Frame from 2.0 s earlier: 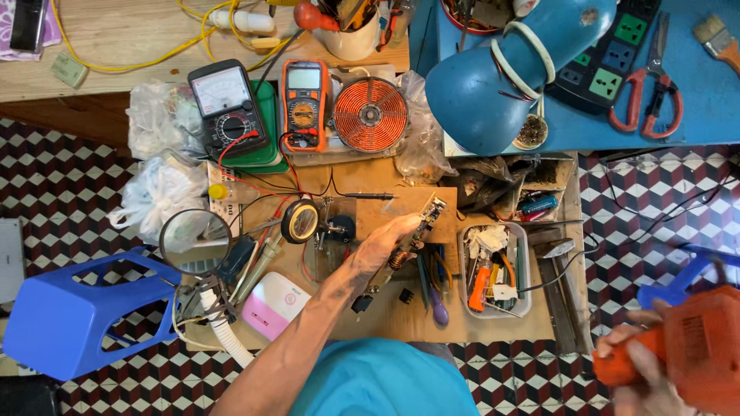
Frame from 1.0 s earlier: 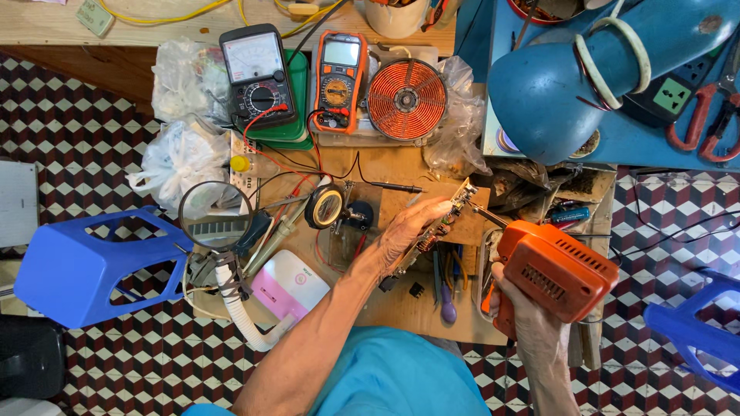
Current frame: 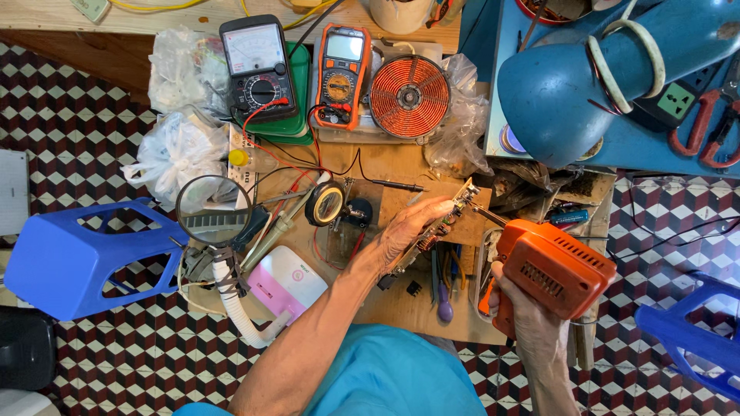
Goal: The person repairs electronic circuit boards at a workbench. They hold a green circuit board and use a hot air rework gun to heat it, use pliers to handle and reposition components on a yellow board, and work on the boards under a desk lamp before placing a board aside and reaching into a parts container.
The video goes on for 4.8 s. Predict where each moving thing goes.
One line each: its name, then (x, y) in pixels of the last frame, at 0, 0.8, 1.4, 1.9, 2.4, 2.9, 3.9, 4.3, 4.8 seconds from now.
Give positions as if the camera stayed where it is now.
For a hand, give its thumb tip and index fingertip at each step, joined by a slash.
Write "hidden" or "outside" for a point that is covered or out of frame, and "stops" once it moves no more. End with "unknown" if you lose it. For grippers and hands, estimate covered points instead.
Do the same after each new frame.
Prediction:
green and yellow circuit board: (431, 233) (431, 231) (428, 231) (428, 231) (434, 228) (438, 229) (442, 253) (447, 262) (463, 250)
orange soldering gun: (549, 270) (547, 265) (546, 263) (546, 261) (643, 272) (649, 211) (540, 281) (534, 270) (548, 269)
left hand: (445, 206)/(455, 201) (444, 202)/(459, 203) (443, 200)/(459, 203) (444, 200)/(459, 205) (446, 196)/(462, 208) (444, 190)/(465, 206) (450, 217)/(470, 229) (454, 226)/(470, 229) (476, 209)/(493, 212)
right hand: (498, 274)/(501, 268) (498, 265)/(502, 259) (497, 265)/(499, 259) (497, 263)/(500, 256) (584, 250)/(589, 243) (604, 200)/(616, 197) (546, 312)/(584, 299) (555, 285)/(575, 272) (495, 212)/(497, 203)

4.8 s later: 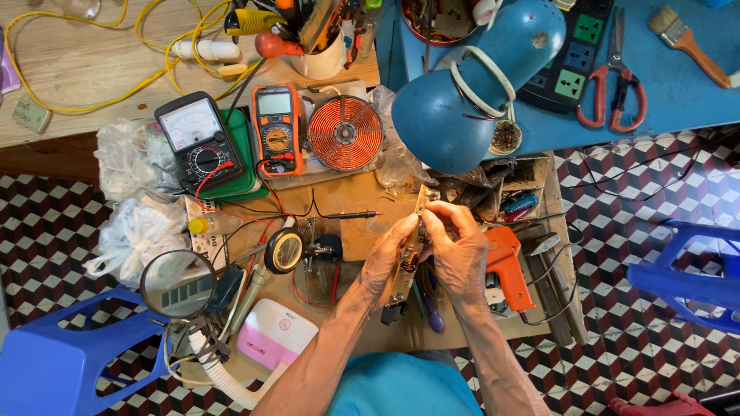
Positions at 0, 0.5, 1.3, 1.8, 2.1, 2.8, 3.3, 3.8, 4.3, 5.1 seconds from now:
green and yellow circuit board: (409, 257) (407, 231) (409, 232) (412, 236) (409, 240) (406, 242) (402, 240) (402, 240) (403, 243) (402, 246)
left hand: (410, 217)/(430, 215) (409, 196)/(427, 191) (411, 194)/(432, 189) (413, 201)/(433, 200) (410, 207)/(429, 206) (409, 207)/(429, 210) (404, 203)/(423, 215) (405, 207)/(423, 213) (407, 209)/(424, 214) (409, 214)/(425, 218)
right hand: (426, 215)/(427, 206) (425, 191)/(425, 181) (428, 186)/(430, 179) (428, 189)/(429, 184) (427, 194)/(426, 190) (427, 197)/(428, 192) (422, 195)/(423, 190) (422, 197)/(423, 191) (423, 198)/(425, 193) (426, 202)/(425, 196)

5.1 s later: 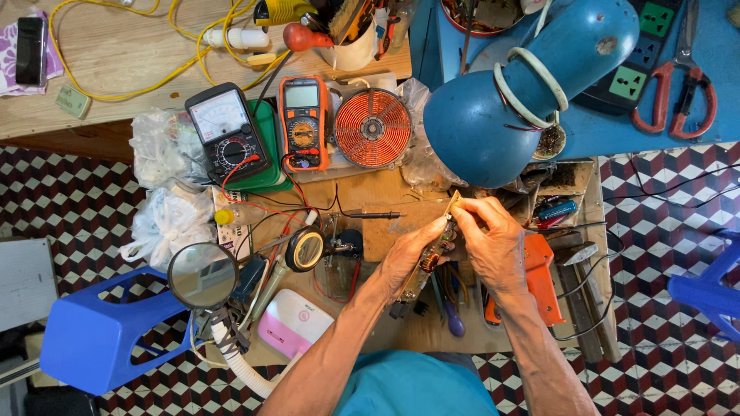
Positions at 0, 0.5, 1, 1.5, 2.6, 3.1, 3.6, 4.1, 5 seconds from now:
green and yellow circuit board: (429, 257) (432, 279) (431, 291) (422, 303) (459, 332) (426, 295) (426, 284) (425, 274) (435, 265)
orange soldering gun: (538, 269) (538, 269) (538, 269) (538, 269) (538, 269) (538, 269) (524, 266) (594, 308) (628, 211)
left hand: (439, 223)/(456, 226) (427, 246)/(460, 254) (432, 259)/(423, 230) (419, 272)/(431, 262) (493, 366)/(494, 337) (447, 293)/(440, 276) (432, 252)/(437, 249) (435, 241)/(439, 239) (443, 231)/(445, 229)
right hand: (459, 211)/(458, 205) (484, 234)/(472, 228) (421, 330)/(441, 282) (437, 332)/(438, 289) (460, 295)/(435, 250) (471, 299)/(477, 260) (529, 295)/(557, 269) (565, 323)/(589, 306) (584, 215)/(588, 219)

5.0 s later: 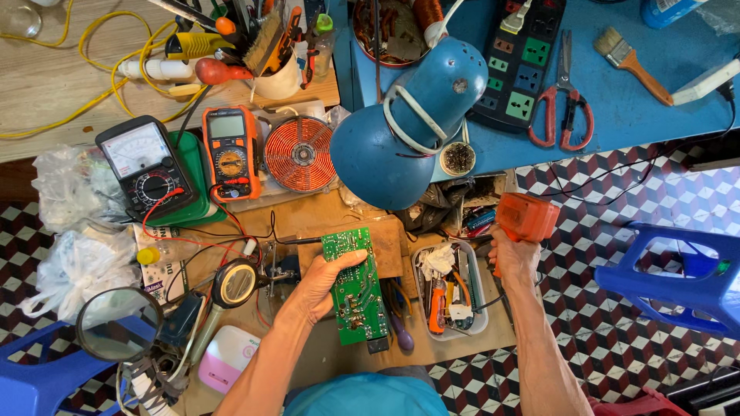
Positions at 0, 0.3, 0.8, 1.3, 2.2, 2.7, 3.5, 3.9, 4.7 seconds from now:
green and yellow circuit board: (356, 288) (358, 289) (357, 291) (355, 286) (342, 291) (340, 291) (339, 290) (340, 286) (344, 286)
orange soldering gun: (525, 220) (524, 217) (529, 221) (537, 241) (439, 300) (436, 295) stops
left hand: (360, 254)/(365, 251) (362, 256)/(366, 255) (364, 259)/(374, 255) (363, 255)/(371, 247) (346, 260)/(359, 252) stops
right hand: (492, 225)/(497, 229) (493, 221)/(497, 224) (495, 226)/(502, 228) (499, 240)/(513, 231) (405, 318)/(407, 319) (400, 312)/(404, 313) (398, 312)/(401, 305) stops

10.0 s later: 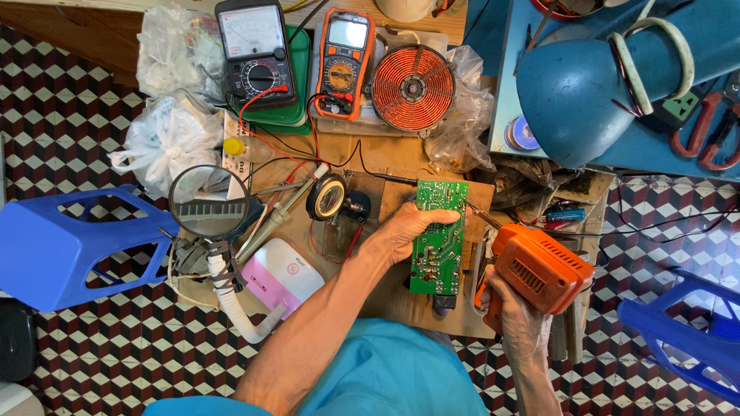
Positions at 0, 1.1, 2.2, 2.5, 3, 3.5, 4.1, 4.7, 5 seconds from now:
green and yellow circuit board: (437, 239) (438, 240) (477, 215) (461, 215) (460, 216) (476, 229) (487, 240) (479, 226) (469, 223)
orange soldering gun: (538, 270) (551, 278) (572, 291) (577, 293) (575, 293) (575, 298) (572, 298) (539, 237) (540, 224)
left hand: (456, 216)/(465, 208) (456, 216)/(465, 204) (481, 218)/(468, 200) (480, 224)/(486, 199) (492, 235)/(499, 220) (496, 263)/(505, 233) (497, 257)/(490, 234) (482, 234)/(484, 217) (468, 233)/(470, 217)
right hand: (491, 274)/(493, 270) (503, 275)/(500, 267) (523, 281)/(525, 272) (527, 281)/(533, 271) (528, 282)/(527, 273) (528, 287)/(529, 276) (526, 287)/(523, 278) (504, 234)/(485, 236) (509, 225)/(491, 220)

